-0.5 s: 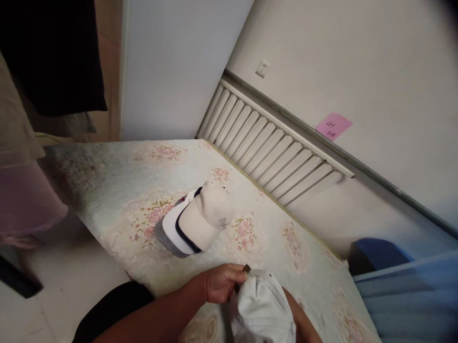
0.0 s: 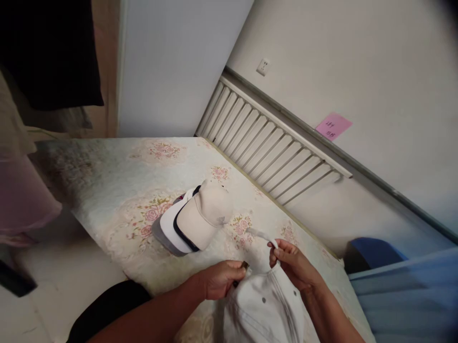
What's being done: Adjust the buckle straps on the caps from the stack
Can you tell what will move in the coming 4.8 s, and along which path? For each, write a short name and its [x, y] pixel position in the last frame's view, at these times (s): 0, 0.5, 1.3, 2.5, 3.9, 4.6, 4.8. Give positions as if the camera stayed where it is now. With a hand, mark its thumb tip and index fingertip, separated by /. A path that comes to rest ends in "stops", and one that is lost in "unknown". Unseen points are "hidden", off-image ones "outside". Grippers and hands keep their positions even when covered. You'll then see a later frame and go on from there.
white baseball cap with brass buckle: [263, 310] [263, 307] outside outside outside outside outside
right hand: [275, 249]/[270, 246] [301, 231]/[294, 238] outside outside outside outside outside

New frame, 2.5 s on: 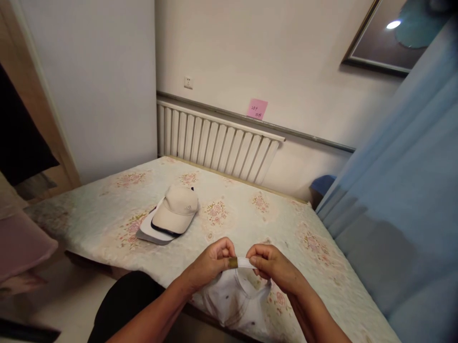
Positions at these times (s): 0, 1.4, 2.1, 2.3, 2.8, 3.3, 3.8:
white baseball cap with brass buckle: [235, 297] [235, 302] [232, 306] [232, 309] stops
left hand: [239, 261]/[232, 257] [241, 267]/[237, 264] [243, 273]/[238, 268] [244, 273]/[239, 270] [245, 286]/[241, 275] [240, 282]/[239, 275] [237, 282]/[238, 275]
right hand: [248, 259]/[248, 265] [247, 263]/[246, 264] [243, 282]/[242, 272] [242, 280]/[240, 273] [247, 280]/[245, 276] [245, 275]/[246, 274] [243, 274]/[245, 276]

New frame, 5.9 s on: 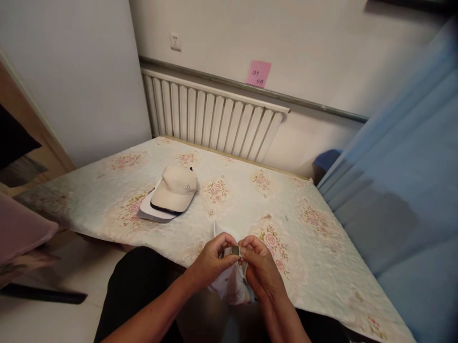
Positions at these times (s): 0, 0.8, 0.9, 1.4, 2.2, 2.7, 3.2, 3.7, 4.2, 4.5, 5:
left hand: [238, 256]/[236, 249] [236, 256]/[237, 250] [236, 255]/[238, 248] [236, 253]/[241, 244] [234, 256]/[232, 243] [235, 258]/[231, 245] [235, 258]/[233, 247] [233, 256]/[230, 246] [231, 253]/[231, 248] [228, 248]/[231, 252] [231, 253]/[226, 255]
right hand: [240, 249]/[245, 247] [240, 257]/[242, 254] [241, 257]/[243, 254] [242, 255]/[242, 254] [235, 255]/[237, 252] [238, 257]/[240, 253] [237, 255]/[241, 251] [239, 264]/[236, 256] [235, 256]/[235, 250] [235, 257]/[235, 250] [238, 258]/[238, 252]

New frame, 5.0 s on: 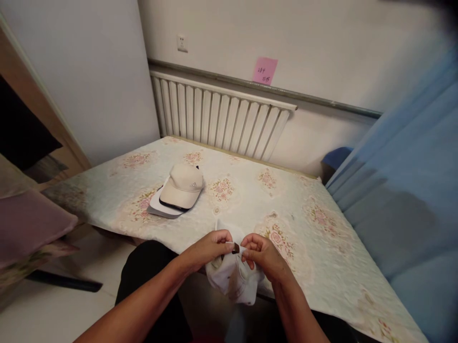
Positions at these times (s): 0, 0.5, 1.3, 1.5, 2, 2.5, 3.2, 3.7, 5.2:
left hand: [236, 247]/[231, 250] [247, 249]/[239, 251] [236, 251]/[231, 252] [234, 252]/[229, 253] [230, 248]/[225, 248] [231, 246]/[226, 247] [236, 253]/[228, 255] [228, 246]/[223, 249] [232, 250]/[227, 253]
right hand: [243, 253]/[243, 247] [244, 257]/[242, 249] [243, 259]/[242, 255] [242, 260]/[241, 255] [248, 260]/[248, 253] [247, 261]/[247, 256] [236, 265]/[235, 254] [251, 267]/[246, 260] [238, 260]/[237, 256]

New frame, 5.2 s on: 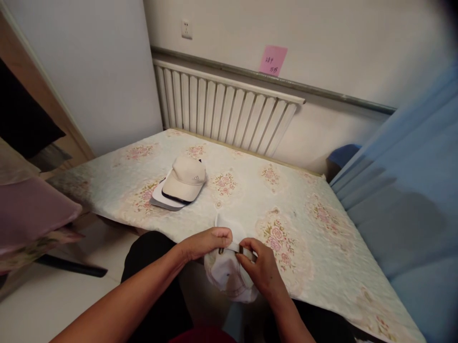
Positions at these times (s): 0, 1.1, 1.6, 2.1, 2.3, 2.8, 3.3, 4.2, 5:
white baseball cap with brass buckle: [230, 268] [231, 269] [230, 269] [231, 269] [233, 268] [249, 255] [244, 234] [241, 260] [237, 260]
left hand: [233, 243]/[228, 246] [229, 245]/[221, 247] [227, 245]/[220, 248] [227, 246]/[222, 248] [230, 245]/[222, 248] [243, 222]/[235, 224] [247, 209]/[243, 211] [239, 246]/[236, 248] [238, 248]/[236, 248]
right hand: [238, 254]/[238, 249] [244, 259]/[244, 256] [244, 260]/[244, 256] [245, 260]/[243, 250] [250, 257]/[245, 249] [259, 218]/[259, 223] [266, 202]/[267, 209] [255, 252]/[253, 254] [251, 248]/[255, 254]

